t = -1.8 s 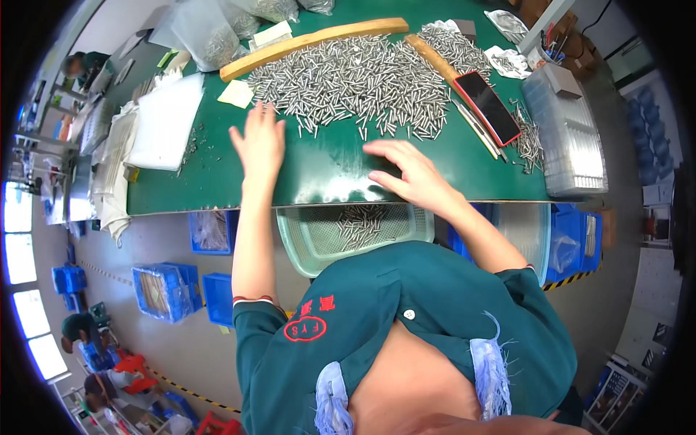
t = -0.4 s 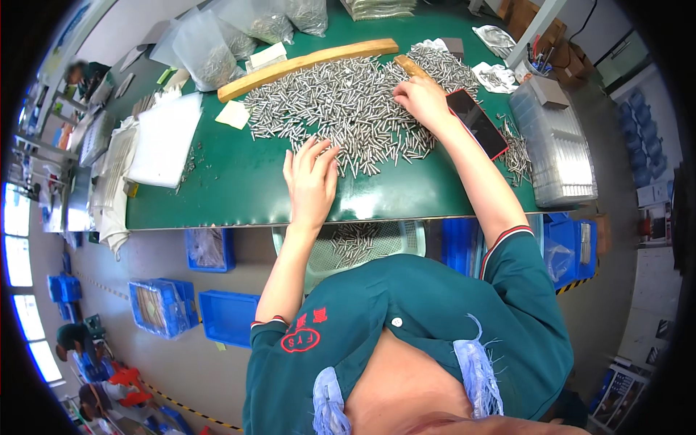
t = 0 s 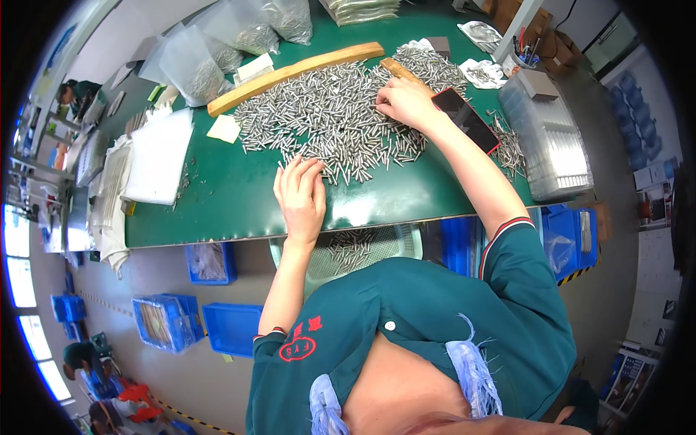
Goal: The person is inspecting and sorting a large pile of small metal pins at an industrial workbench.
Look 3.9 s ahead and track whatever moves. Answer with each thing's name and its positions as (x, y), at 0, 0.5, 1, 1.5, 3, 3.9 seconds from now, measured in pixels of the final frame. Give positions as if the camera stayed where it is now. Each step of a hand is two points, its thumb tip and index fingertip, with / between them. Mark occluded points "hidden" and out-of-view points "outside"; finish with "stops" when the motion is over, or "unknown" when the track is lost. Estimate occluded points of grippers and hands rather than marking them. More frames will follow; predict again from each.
small metal pin: (378, 104) (476, 63) hidden hidden hidden hidden
left hand: (318, 177)/(320, 164) (312, 180)/(314, 168) (313, 193)/(307, 185) (314, 206)/(306, 199) (328, 194)/(321, 185) (294, 112)/(296, 101)
right hand: (379, 107)/(381, 103) (477, 57)/(473, 60) (398, 153)/(397, 146) (389, 176)/(399, 150) (365, 202)/(362, 187) (384, 197)/(384, 189)

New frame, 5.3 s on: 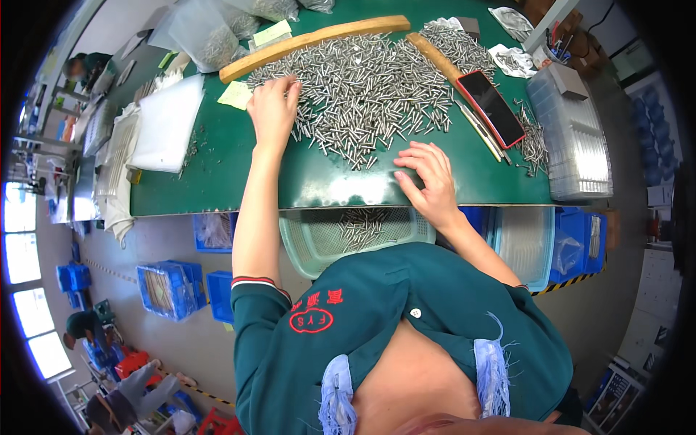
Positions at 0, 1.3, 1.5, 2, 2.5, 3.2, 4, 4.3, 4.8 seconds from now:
small bunch of metal pins: hidden (369, 173) (371, 172) (368, 177) (368, 177) (365, 184) (372, 209) (372, 207) (366, 200)
left hand: (298, 86)/(295, 85) (360, 169)/(364, 158) (352, 178)/(358, 170) (349, 184)/(349, 175) (349, 185)/(349, 178) (350, 193)/(353, 186) (368, 207)/(382, 213) (375, 210)/(384, 215) (370, 204)/(379, 210)
right hand: (400, 174)/(400, 165) (380, 177)/(379, 170) (384, 181)/(385, 174) (380, 175)/(379, 164) (383, 181)/(382, 171) (368, 192)/(367, 177) (376, 218)/(369, 205) (385, 211)/(370, 192) (380, 204)/(367, 178)

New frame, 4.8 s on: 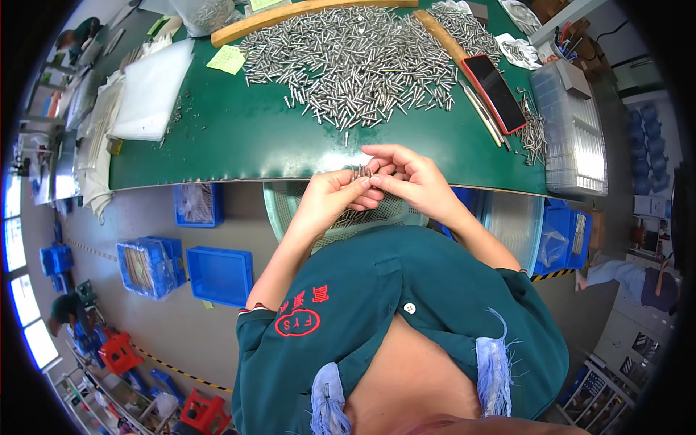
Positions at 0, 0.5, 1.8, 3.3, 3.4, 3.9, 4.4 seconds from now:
small bunch of metal pins: (361, 173) (363, 170) (333, 180) (328, 175) (329, 175) (362, 162) hidden
left hand: (365, 177)/(374, 185) (366, 176)/(369, 180) (340, 179)/(349, 170) (335, 174)/(343, 169) (337, 173)/(344, 169) (367, 169)/(359, 170) (353, 128)/(340, 116)
right hand: (377, 178)/(364, 151) (375, 169)/(364, 147) (447, 54)/(447, 54) (468, 28)/(474, 25) (473, 15)/(476, 9) (366, 168)/(367, 160) (393, 152)/(394, 145)

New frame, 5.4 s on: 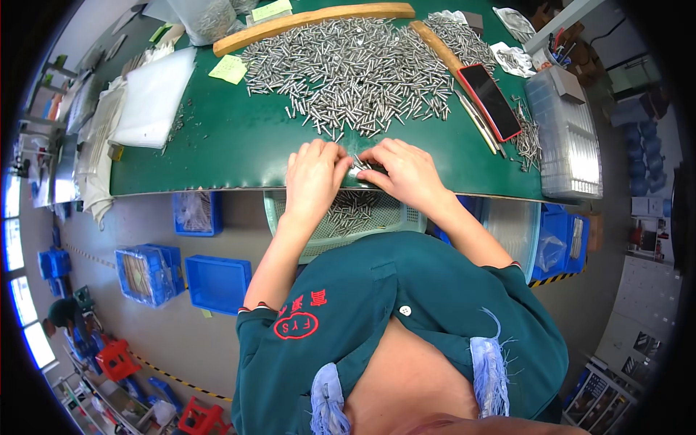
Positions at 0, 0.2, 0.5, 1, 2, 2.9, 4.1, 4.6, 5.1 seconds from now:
small bunch of metal pins: (360, 164) (357, 165) (364, 165) (366, 166) (367, 191) (364, 192) (362, 198) hidden hidden
left hand: (343, 159)/(337, 154) (345, 145)/(338, 138) (343, 167)/(342, 161) (352, 174)/(353, 167) (360, 192)/(376, 197) (373, 197)/(378, 204) (370, 206)/(376, 203) (334, 173)/(341, 169) (362, 141)/(365, 127)
right hand: (364, 173)/(368, 162) (359, 177)/(361, 163) (370, 175)/(372, 163) (368, 175)/(369, 158) (370, 197)/(370, 185) (382, 192)/(366, 166) (372, 193)/(365, 188) (373, 193)/(365, 191) (383, 145)/(385, 137)

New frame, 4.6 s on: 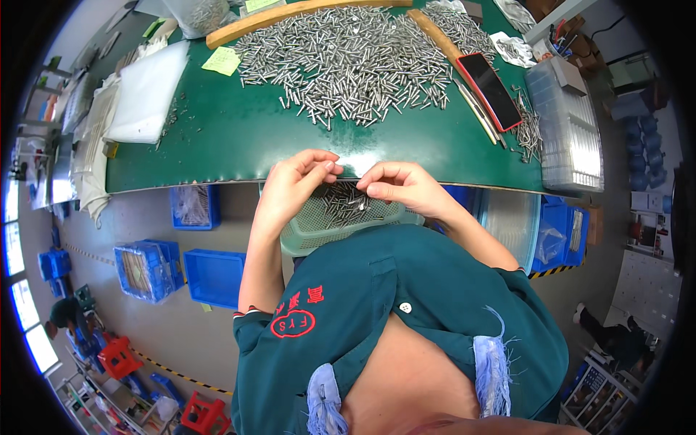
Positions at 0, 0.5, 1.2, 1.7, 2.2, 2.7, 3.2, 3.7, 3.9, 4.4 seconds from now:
small bunch of metal pins: hidden (370, 131) (361, 149) (366, 154) (362, 186) (369, 185) (363, 187) (360, 187) (371, 182) (377, 177)
left hand: (329, 164)/(336, 161) (358, 131)/(361, 117) (351, 158)/(351, 146) (353, 165)/(354, 155) (363, 185)/(378, 192) (375, 185)/(382, 196) (374, 191)/(375, 200) (372, 192)/(374, 195) (370, 197)/(376, 195) (336, 170)/(344, 167)
right hand: (370, 185)/(361, 183) (380, 136)/(382, 127) (370, 157)/(370, 144) (367, 162)/(368, 147) (369, 195)/(362, 181) (378, 196)/(365, 173) (381, 185)/(365, 164) (371, 185)/(364, 175) (375, 170)/(368, 169) (378, 161)/(367, 167)

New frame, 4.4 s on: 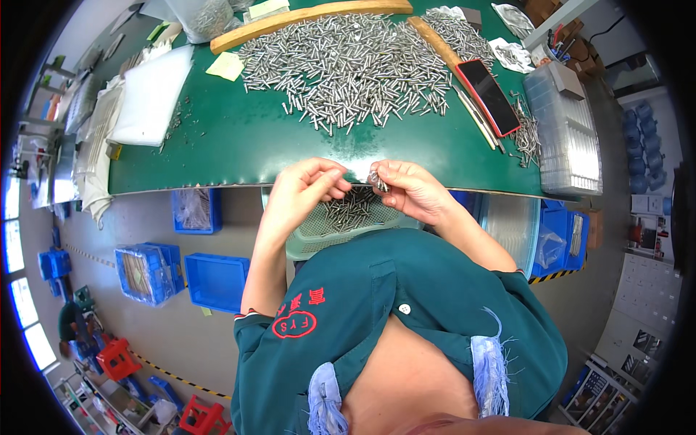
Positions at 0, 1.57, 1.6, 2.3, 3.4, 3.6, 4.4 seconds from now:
left hand: (338, 174)/(345, 171) (337, 150)/(341, 133) (338, 151)/(342, 136) (333, 163)/(328, 157) (346, 145)/(342, 140) (302, 114)/(298, 100) (350, 164)/(350, 146)
right hand: (379, 165)/(368, 172) (367, 156)/(369, 146) (369, 158)/(371, 148) (365, 161)/(368, 155) (418, 77)/(413, 66) (370, 163)/(364, 145) (368, 161)/(366, 146)

